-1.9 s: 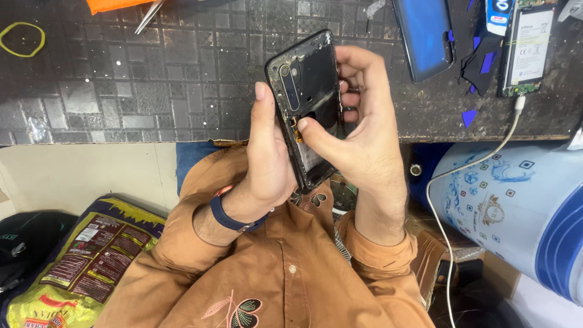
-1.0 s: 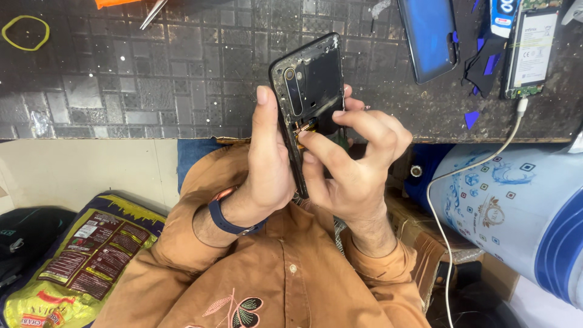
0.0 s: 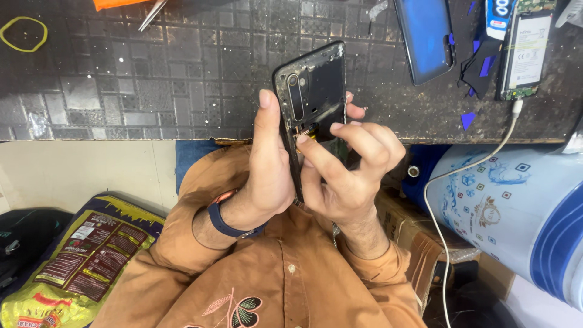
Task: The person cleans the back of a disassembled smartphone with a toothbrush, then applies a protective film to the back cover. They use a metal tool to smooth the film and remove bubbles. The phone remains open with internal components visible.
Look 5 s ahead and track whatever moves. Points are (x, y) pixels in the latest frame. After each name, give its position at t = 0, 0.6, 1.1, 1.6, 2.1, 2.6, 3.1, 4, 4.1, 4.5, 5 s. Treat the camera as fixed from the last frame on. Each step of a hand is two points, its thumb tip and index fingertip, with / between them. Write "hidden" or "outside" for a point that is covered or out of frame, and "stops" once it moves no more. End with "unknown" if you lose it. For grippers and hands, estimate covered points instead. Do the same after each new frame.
black disassembled smartphone: (311, 117) (310, 118) (304, 115) (289, 128) (291, 129) (337, 135) (330, 124) (327, 116) (327, 119) (326, 116) (335, 121)
black inner back frame of the phone: (312, 114) (312, 115) (305, 111) (316, 113) (327, 104) (393, 85) (360, 109) (327, 111) (328, 115) (328, 112) (338, 116)
left hand: (259, 94)/(342, 102) (253, 92)/(341, 98) (245, 90)/(338, 81) (241, 90)/(320, 66) (248, 101)/(320, 92) (295, 112)/(361, 110) (273, 100)/(354, 74) (245, 72)/(338, 39) (251, 82)/(317, 32) (273, 75)/(316, 35) (296, 84)/(338, 63)
right hand: (314, 156)/(301, 142) (307, 167)/(319, 139) (292, 181)/(353, 128) (315, 186)/(361, 139) (368, 178)/(358, 128) (472, 162)/(403, 133) (392, 205)/(402, 139) (309, 192)/(382, 156) (309, 192)/(380, 159) (307, 192)/(398, 143) (386, 51)/(373, 51)

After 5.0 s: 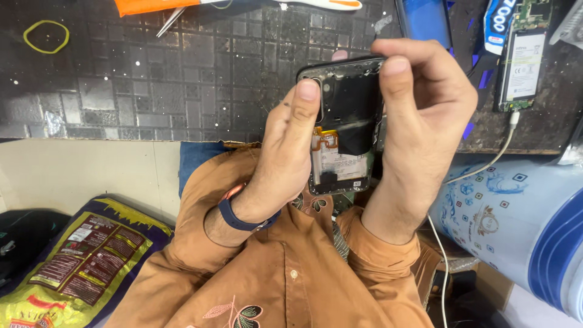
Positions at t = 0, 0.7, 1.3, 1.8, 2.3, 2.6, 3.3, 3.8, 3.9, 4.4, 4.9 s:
black disassembled smartphone: (342, 123) (334, 117) (306, 84) (319, 77) (325, 86) (331, 90) (338, 91) (341, 88) (341, 91) (343, 90) (365, 127)
black inner back frame of the phone: (344, 118) (335, 113) (308, 80) (318, 73) (325, 82) (333, 87) (340, 88) (343, 86) (343, 89) (344, 87) (364, 122)
left hand: (305, 86)/(345, 67) (296, 78)/(336, 66) (277, 60)/(301, 51) (289, 85)/(311, 73) (317, 104)/(305, 64) (324, 98)/(327, 75) (324, 93)/(325, 79) (325, 93)/(325, 81) (324, 94)/(324, 82) (321, 88)/(322, 78) (314, 115)/(318, 97)
right hand: (394, 56)/(381, 56) (384, 73)/(375, 59) (313, 158)/(319, 120) (357, 108)/(347, 96) (371, 93)/(362, 84) (356, 98)/(355, 84) (349, 100)/(368, 82) (369, 103)/(394, 85) (378, 101)/(395, 90) (374, 100)/(396, 85) (372, 142)/(407, 127)

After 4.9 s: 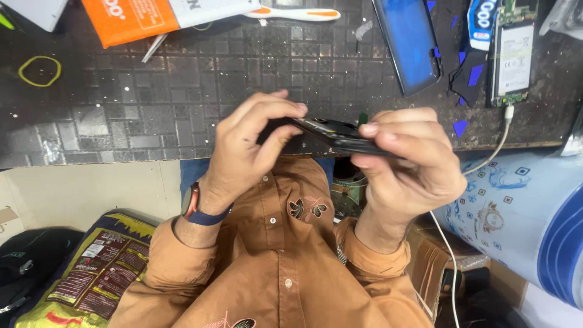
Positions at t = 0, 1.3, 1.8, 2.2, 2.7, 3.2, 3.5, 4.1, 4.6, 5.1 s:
black disassembled smartphone: (344, 137) (355, 149) (304, 124) (305, 112) (312, 109) (316, 110) (341, 115) (345, 112) stops
black inner back frame of the phone: (343, 131) (343, 120) (309, 120) (305, 109) (312, 106) (318, 107) (341, 113) (347, 108) stops
left hand: (297, 126)/(297, 108) (355, 164)/(350, 144) (282, 135)/(279, 121) (297, 121)/(292, 95) (294, 110)/(295, 104) (303, 113)/(297, 99) (330, 120)/(338, 102) stops
right hand: (349, 153)/(383, 136) (370, 154)/(378, 136) (336, 123)/(352, 104) (321, 118)/(326, 107) (315, 114)/(323, 109) (340, 113)/(353, 101) (343, 114)/(351, 107) (364, 115)/(372, 104) (379, 121)/(391, 104) (383, 117)/(392, 112)

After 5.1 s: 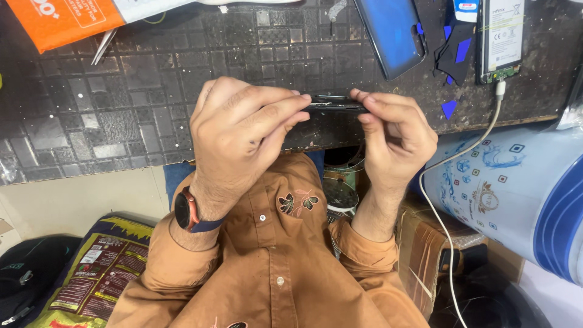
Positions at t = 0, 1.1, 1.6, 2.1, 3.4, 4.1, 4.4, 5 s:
black disassembled smartphone: (321, 107) (289, 103) (289, 104) (305, 156) (319, 165) (287, 99) (253, 87) (254, 87)
black inner back frame of the phone: (322, 103) (289, 100) (288, 100) (309, 146) (318, 158) hidden hidden hidden
left hand: (304, 115)/(304, 98) (230, 110)/(218, 102) (241, 108)/(233, 97) (295, 186)/(272, 164) (279, 138)/(271, 125) (294, 108)/(288, 95) (258, 81)/(257, 73) (258, 78)/(259, 72)
right hand: (361, 105)/(370, 100) (339, 104)/(351, 94) (335, 105)/(350, 93) (306, 133)/(339, 102) (346, 197)/(422, 182) (327, 135)/(370, 73) (301, 113)/(308, 80) (298, 104)/(300, 88)

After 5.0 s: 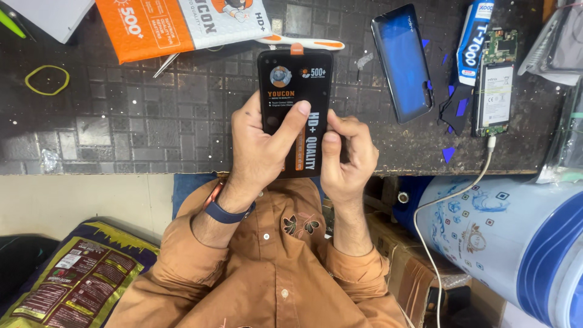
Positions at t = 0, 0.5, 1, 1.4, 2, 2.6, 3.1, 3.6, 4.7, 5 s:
black disassembled smartphone: (295, 111) (295, 117) (272, 124) (276, 125) (276, 119) (279, 121) (279, 120) (278, 122) stops
left hand: (303, 104)/(302, 100) (286, 105)/(297, 104) (190, 95)/(296, 93) (214, 87)/(300, 110) (215, 81)/(297, 87) (218, 84)/(303, 83) (218, 86)/(309, 90) (217, 85)/(311, 100) (220, 79)/(312, 101) (223, 79)/(313, 100)
right hand: (329, 130)/(331, 118) (319, 130)/(320, 119) (305, 136)/(310, 131) (308, 132)/(310, 131) (311, 142)/(326, 121) (314, 142)/(325, 119) (317, 134)/(322, 114) stops

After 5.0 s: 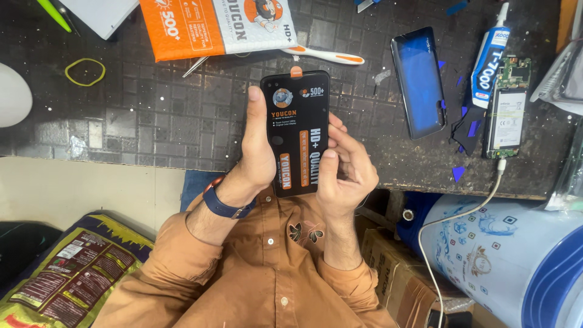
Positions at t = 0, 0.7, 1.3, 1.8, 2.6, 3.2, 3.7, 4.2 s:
black disassembled smartphone: (297, 133) (304, 134) (303, 134) (303, 135) (303, 136) (302, 136) (267, 187) (263, 218)
black inner back frame of the phone: hidden hidden hidden hidden hidden hidden (262, 185) (247, 216)
left hand: (246, 88)/(329, 113) (257, 84)/(333, 110) (258, 85)/(333, 113) (257, 85)/(332, 110) (257, 86)/(332, 110) (254, 87)/(332, 109) (199, 180)/(285, 160) (177, 222)/(246, 231)
right hand: (331, 148)/(333, 129) (333, 152)/(337, 134) (334, 153)/(336, 134) (334, 153)/(336, 135) (335, 154)/(336, 136) (332, 152)/(336, 134) (291, 213)/(311, 213) (299, 264)/(308, 269)

